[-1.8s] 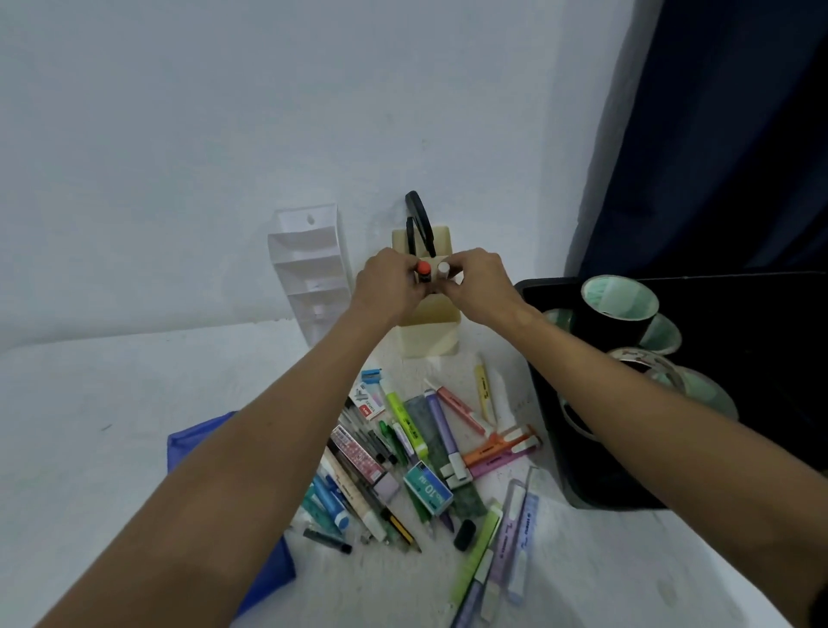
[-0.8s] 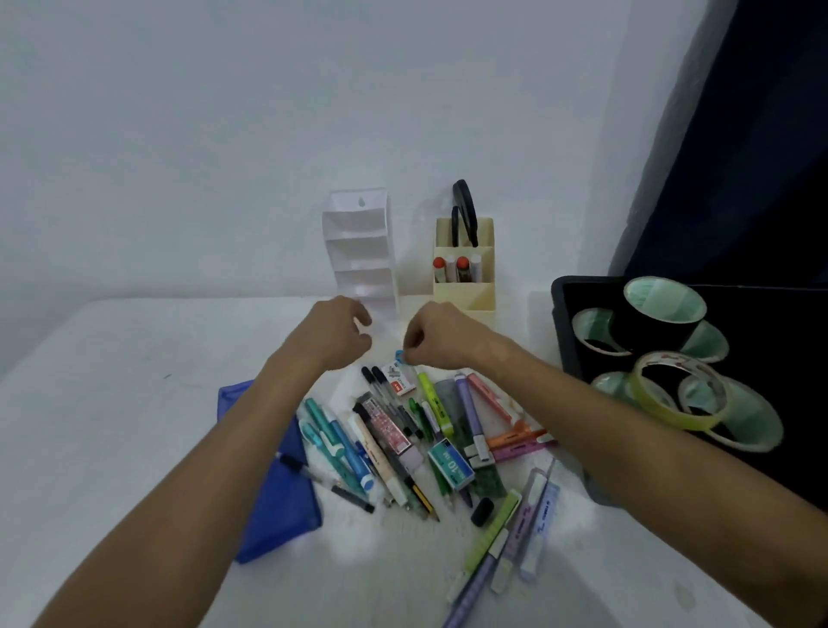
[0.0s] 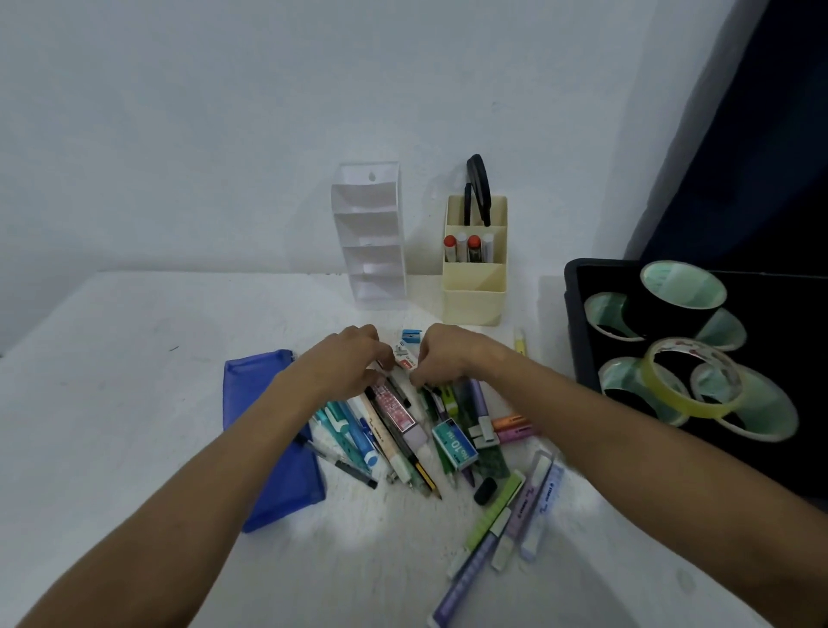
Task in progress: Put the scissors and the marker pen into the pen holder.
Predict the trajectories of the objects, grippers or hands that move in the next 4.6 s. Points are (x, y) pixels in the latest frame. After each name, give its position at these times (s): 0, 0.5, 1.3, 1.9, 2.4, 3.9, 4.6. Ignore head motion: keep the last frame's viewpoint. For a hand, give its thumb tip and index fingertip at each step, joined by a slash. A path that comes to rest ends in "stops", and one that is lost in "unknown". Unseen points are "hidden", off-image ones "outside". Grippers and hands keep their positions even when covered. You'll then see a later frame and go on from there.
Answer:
black-capped grey pen: (392, 390) (386, 353) (458, 262) (445, 274) stops
black-capped grey pen: (409, 385) (417, 346) (480, 267) (459, 274) stops
clear pen with black grip: hidden hidden hidden hidden hidden (243, 402) (426, 237)
clear pen with black cap: (335, 461) (335, 461) (335, 461) (335, 461) (335, 461) (311, 451) (510, 238)
left hand: (385, 375)/(395, 365) (371, 351)/(384, 346) (462, 247)/(471, 231) (446, 282)/(452, 266) (389, 323)/(391, 305) (229, 369)/(229, 337) (421, 246)/(424, 237)
right hand: (411, 380)/(421, 365) (423, 339)/(424, 338) (475, 250)/(482, 265) (455, 286)/(455, 266) (459, 312)/(456, 291) (332, 460)/(343, 443) (523, 235)/(531, 233)

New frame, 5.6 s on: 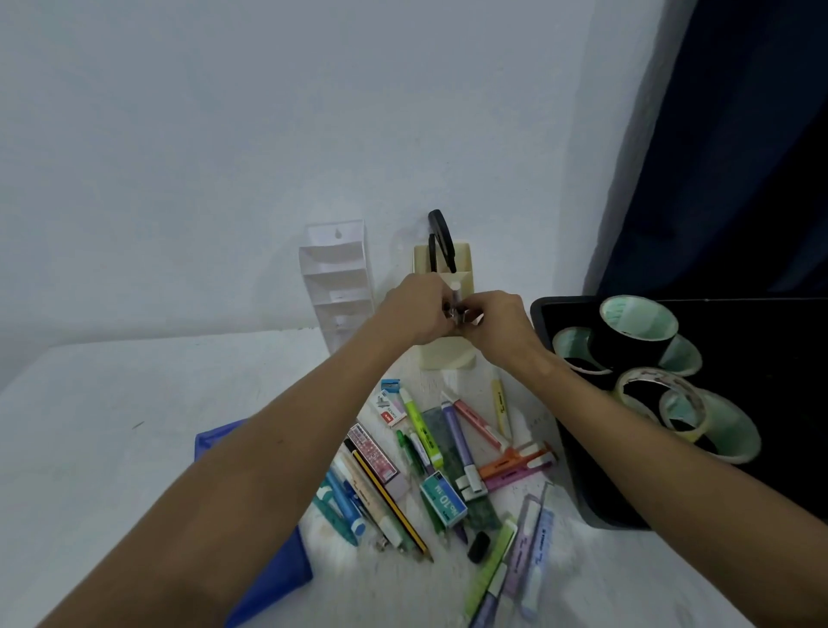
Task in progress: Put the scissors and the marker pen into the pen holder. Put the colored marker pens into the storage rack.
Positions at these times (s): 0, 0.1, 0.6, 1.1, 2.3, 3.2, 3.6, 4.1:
clear pen with black grip: (452, 312) (449, 314) (442, 322) stops
clear pen with black cap: (463, 313) (461, 317) (452, 322) stops
neon yellow-green highlighter: (422, 431) (422, 431) (422, 431) (422, 431) (369, 376) (335, 306) (299, 270) (286, 252)
purple highlighter: (461, 443) (461, 443) (461, 443) (461, 443) (427, 394) (372, 344) (368, 299) (331, 241)
left hand: (457, 323)/(447, 319) (456, 324)/(447, 317) (444, 331)/(443, 316) (412, 347)/(414, 332) (351, 353)/(354, 373) (345, 290)/(355, 275) (292, 257)/(287, 242) (283, 249)/(279, 234)
right hand: (460, 319)/(454, 321) (459, 324)/(453, 319) (454, 329)/(455, 315) (447, 368)/(446, 363) (441, 389)/(451, 413) (362, 339)/(362, 336) (365, 265)/(363, 236) (332, 252)/(324, 237)

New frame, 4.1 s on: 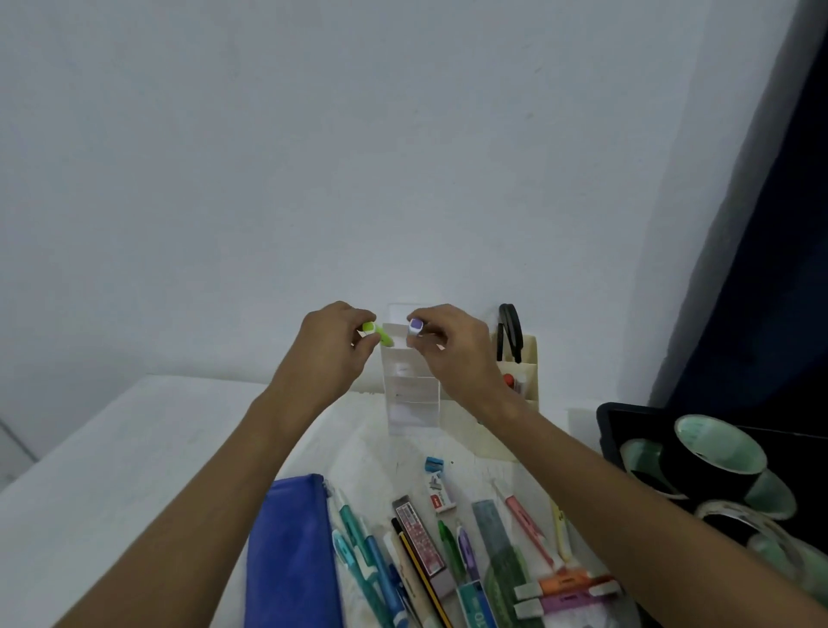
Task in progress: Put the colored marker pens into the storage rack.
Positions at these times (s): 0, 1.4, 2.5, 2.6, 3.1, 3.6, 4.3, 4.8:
neon yellow-green highlighter: (378, 331) (390, 346) stops
purple highlighter: (417, 326) (399, 346) stops
teal highlighter: (352, 526) (352, 526) (354, 523) (355, 523) (368, 450) (393, 319) (406, 343) (409, 344)
peach highlighter: (409, 583) (409, 583) (420, 585) (421, 584) (417, 463) (442, 322) (419, 344) (420, 345)
left hand: (377, 329)/(374, 314) (393, 353)/(391, 338) (391, 549)/(358, 563) (395, 550)/(364, 561) (354, 448)/(366, 432) (397, 319)/(385, 306) (416, 348)/(409, 336) (411, 347)/(406, 330)
right hand: (416, 336)/(412, 322) (402, 357)/(396, 337) (392, 553)/(403, 532) (399, 543)/(406, 519) (416, 439)/(416, 424) (439, 324)/(439, 306) (412, 348)/(406, 336) (422, 344)/(409, 329)

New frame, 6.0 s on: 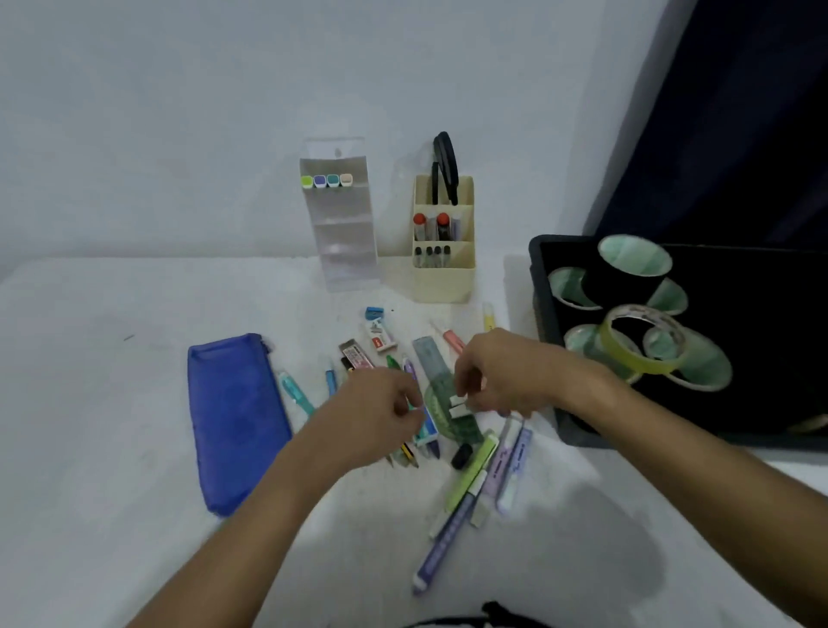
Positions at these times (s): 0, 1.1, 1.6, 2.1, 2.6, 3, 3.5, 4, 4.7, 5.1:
light green highlighter: (468, 477) (413, 436) (351, 367) (335, 259) (297, 188) (311, 205) (313, 218) (317, 217) stops
purple highlighter: (449, 532) (433, 565) (414, 422) (404, 276) (353, 186) (336, 208) (326, 213) (328, 215) (332, 220) (332, 220)
lilac highlighter: (497, 467) (497, 467) (497, 467) (497, 467) (497, 467) (497, 467) (497, 467) (497, 467) (497, 467) (513, 475)
left hand: (421, 408)/(421, 405) (414, 471)/(405, 464) (381, 409)/(354, 331) (327, 238)/(322, 193) (293, 201)/(303, 180) (311, 208)/(313, 185) (318, 216)/(320, 208) (319, 220)/(320, 209) (432, 382)/(439, 358) (501, 460)/(499, 436)
right hand: (468, 398)/(459, 391) (438, 550)/(422, 518) (416, 426)/(392, 398) (380, 263)/(385, 295) (358, 202)/(349, 188) (338, 215)/(329, 203) (328, 214)/(321, 207) (342, 229)/(327, 213) (467, 386)/(452, 377) (511, 483)/(532, 509)

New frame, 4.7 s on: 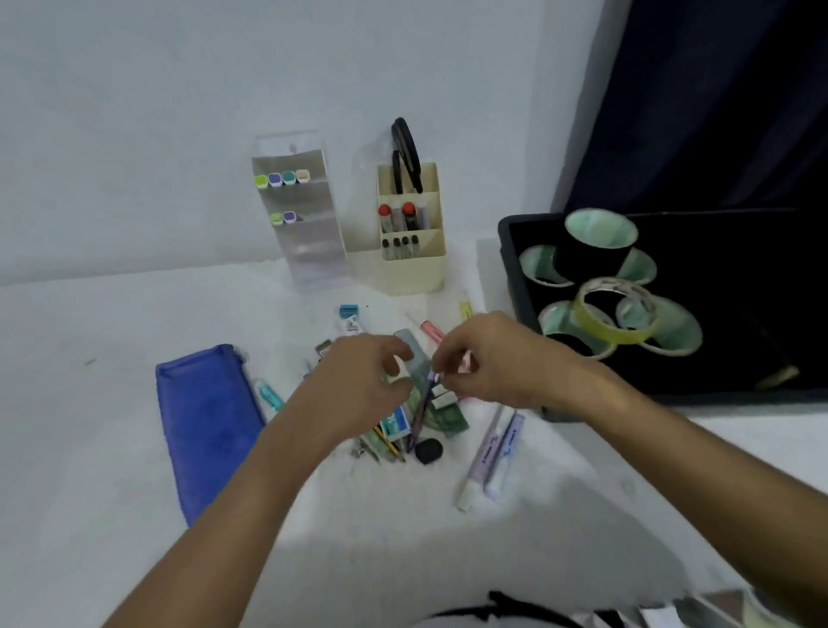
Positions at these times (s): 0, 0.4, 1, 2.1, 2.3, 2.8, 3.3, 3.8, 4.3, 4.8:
lilac highlighter: (483, 460) (494, 456) (465, 472) (246, 187) (264, 186) (292, 201) (296, 211) (301, 214) stops
pale blue highlighter: (505, 453) (511, 448) (503, 443) (347, 194) (324, 196) (320, 208) (312, 214) (310, 214) (313, 206) (318, 209)
left hand: (409, 374)/(415, 349) (486, 444)/(483, 420) (486, 448)/(491, 394) (255, 192)/(262, 191) (271, 191)/(276, 188) (302, 200)/(295, 219) (300, 210)/(300, 216) (302, 211)/(300, 214) (309, 234)/(312, 202) (373, 305)/(378, 295)
right hand: (444, 374)/(429, 367) (498, 465)/(519, 489) (478, 472)/(512, 472) (362, 194)/(354, 193) (337, 201)/(326, 188) (326, 202)/(315, 207) (315, 211)/(302, 214) (317, 211)/(312, 218) (329, 236)/(309, 206) (430, 329)/(419, 324)

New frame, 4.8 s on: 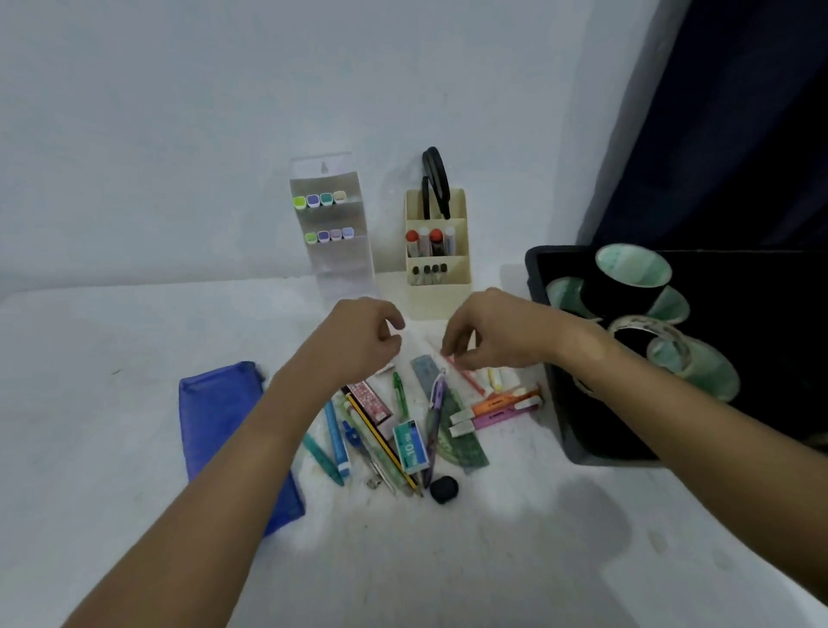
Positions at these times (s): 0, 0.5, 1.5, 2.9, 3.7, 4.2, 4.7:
coral pink highlighter: (461, 370) (462, 368) (328, 245) (318, 269) stops
pale yellow highlighter: (494, 379) (455, 345) (378, 276) (329, 266) stops
orange highlighter: (493, 404) (493, 404) (493, 404) (493, 404) (493, 404) (493, 404) (460, 405)
left hand: (397, 333)/(402, 322) (430, 346)/(453, 340) (322, 258)/(327, 270) (318, 267)/(321, 265) (351, 322)/(351, 304) (476, 402)/(458, 396) (457, 411)/(452, 405)
right hand: (455, 361)/(444, 355) (495, 345)/(488, 347) (382, 274)/(388, 280) (334, 264)/(325, 256) (384, 337)/(374, 324) (505, 402)/(500, 399) (493, 397)/(489, 388)

